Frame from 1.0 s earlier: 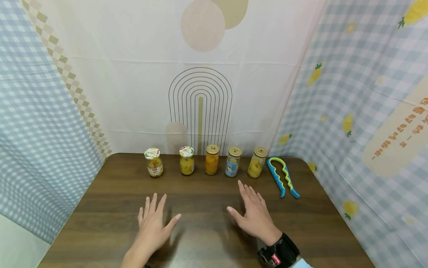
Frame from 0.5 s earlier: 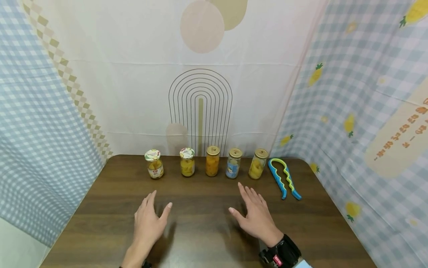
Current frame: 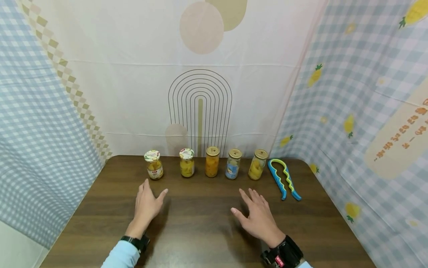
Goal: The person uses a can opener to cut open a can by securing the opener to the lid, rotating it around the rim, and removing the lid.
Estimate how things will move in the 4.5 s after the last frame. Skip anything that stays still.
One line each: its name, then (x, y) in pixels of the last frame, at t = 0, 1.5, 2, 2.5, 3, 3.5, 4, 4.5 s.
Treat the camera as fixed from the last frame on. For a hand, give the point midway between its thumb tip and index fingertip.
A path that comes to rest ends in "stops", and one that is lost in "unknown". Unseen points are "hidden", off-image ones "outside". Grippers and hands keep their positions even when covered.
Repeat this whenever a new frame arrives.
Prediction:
glass jar of yellow fruit: (154, 169) (155, 168) (156, 168) (156, 172) (159, 187) (163, 201) (172, 205) (173, 207)
white patterned jar lid: (152, 156) (152, 156) (152, 155) (153, 161) (155, 174) (159, 187) (169, 193) (171, 194)
left hand: (158, 184) (160, 161) (160, 162) (161, 165) (163, 178) (167, 191) (176, 197) (178, 198)
right hand: (236, 198) (240, 192) (240, 193) (247, 190) (271, 181) (282, 187) (284, 192) (284, 191)

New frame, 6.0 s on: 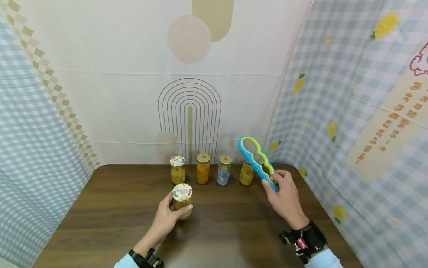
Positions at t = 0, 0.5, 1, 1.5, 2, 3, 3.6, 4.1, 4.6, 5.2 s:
glass jar of yellow fruit: (183, 206) (192, 201) (192, 200) (192, 199) (190, 200) (192, 204) (195, 220) (194, 221) (194, 220) (187, 212)
white patterned jar lid: (182, 191) (192, 187) (194, 187) (196, 183) (196, 185) (199, 190) (197, 203) (196, 204) (196, 203) (213, 190)
blue and green jar opener: (258, 163) (217, 170) (198, 180) (193, 184) (194, 186) (194, 190) (191, 204) (190, 205) (190, 204) (206, 190)
left hand: (189, 195) (198, 192) (200, 191) (201, 190) (200, 193) (203, 198) (203, 210) (202, 211) (201, 210) (195, 210)
right hand: (266, 183) (233, 193) (218, 201) (213, 203) (214, 207) (213, 195) (215, 199) (214, 200) (214, 199) (228, 190)

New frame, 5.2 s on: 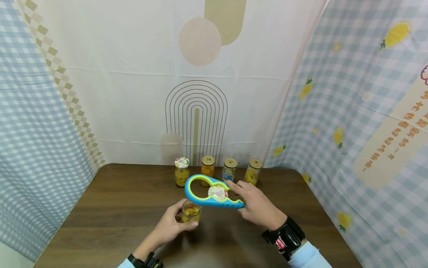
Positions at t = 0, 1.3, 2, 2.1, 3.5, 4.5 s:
glass jar of yellow fruit: (191, 214) (159, 207) (152, 202) (152, 202) (150, 176) (150, 173)
white patterned jar lid: (218, 193) (242, 188) (241, 189) (241, 189) (236, 191) (235, 191)
blue and green jar opener: (215, 192) (238, 186) (238, 187) (238, 187) (234, 190) (233, 189)
left hand: (199, 212) (167, 200) (158, 196) (157, 196) (156, 173) (156, 170)
right hand: (233, 193) (254, 193) (254, 194) (254, 194) (250, 195) (249, 195)

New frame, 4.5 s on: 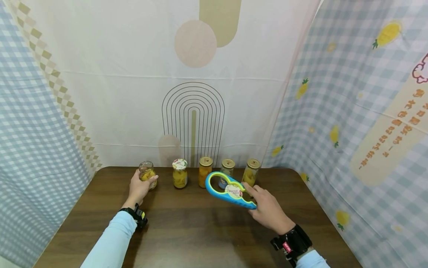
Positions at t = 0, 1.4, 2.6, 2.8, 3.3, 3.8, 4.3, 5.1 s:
white patterned jar lid: (233, 191) (231, 193) (205, 200) (204, 200) (202, 199) (189, 205) (172, 208) (155, 216)
blue and green jar opener: (231, 190) (228, 192) (201, 199) (201, 200) (200, 198) (214, 188) (225, 188) (220, 188)
left hand: (154, 172) (181, 213) (202, 191) (202, 193) (201, 191) (193, 196) (179, 204) (161, 215)
right hand: (247, 195) (244, 196) (218, 200) (217, 201) (217, 200) (230, 193) (239, 194) (235, 193)

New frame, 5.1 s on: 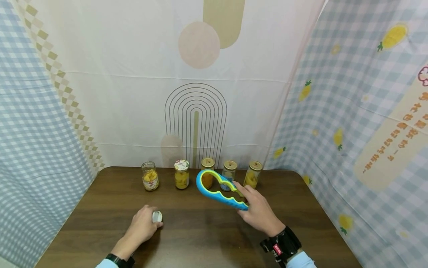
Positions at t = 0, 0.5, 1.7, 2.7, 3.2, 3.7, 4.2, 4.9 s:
white patterned jar lid: (156, 217) (149, 212) (148, 203) (145, 206) stops
blue and green jar opener: (222, 189) (222, 189) (224, 187) (233, 186) stops
left hand: (163, 216) (155, 212) (153, 201) (165, 213) (167, 213) (167, 215) (171, 209) (179, 182)
right hand: (237, 195) (236, 195) (240, 193) (246, 192) stops

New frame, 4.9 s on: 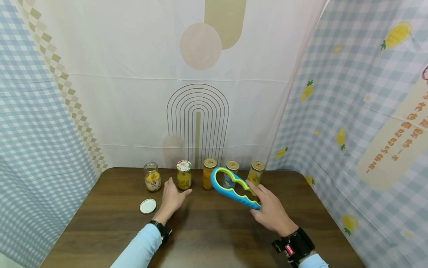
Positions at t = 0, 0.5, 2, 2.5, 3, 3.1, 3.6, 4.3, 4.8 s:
blue and green jar opener: (235, 188) (237, 189) (229, 189) (223, 190) (210, 191) (208, 191) (208, 192) (208, 193) (208, 198)
glass jar of yellow fruit: (184, 179) (185, 176) (194, 200) (197, 208) (205, 207) (206, 207) (206, 208) (205, 208) (206, 216)
white patterned jar lid: (184, 165) (184, 166) (194, 187) (199, 193) (211, 193) (211, 193) (212, 193) (212, 194) (212, 198)
left hand: (182, 182) (189, 172) (201, 191) (206, 198) (214, 200) (214, 198) (214, 199) (214, 200) (216, 207)
right hand: (250, 194) (251, 195) (245, 195) (240, 195) (229, 193) stops

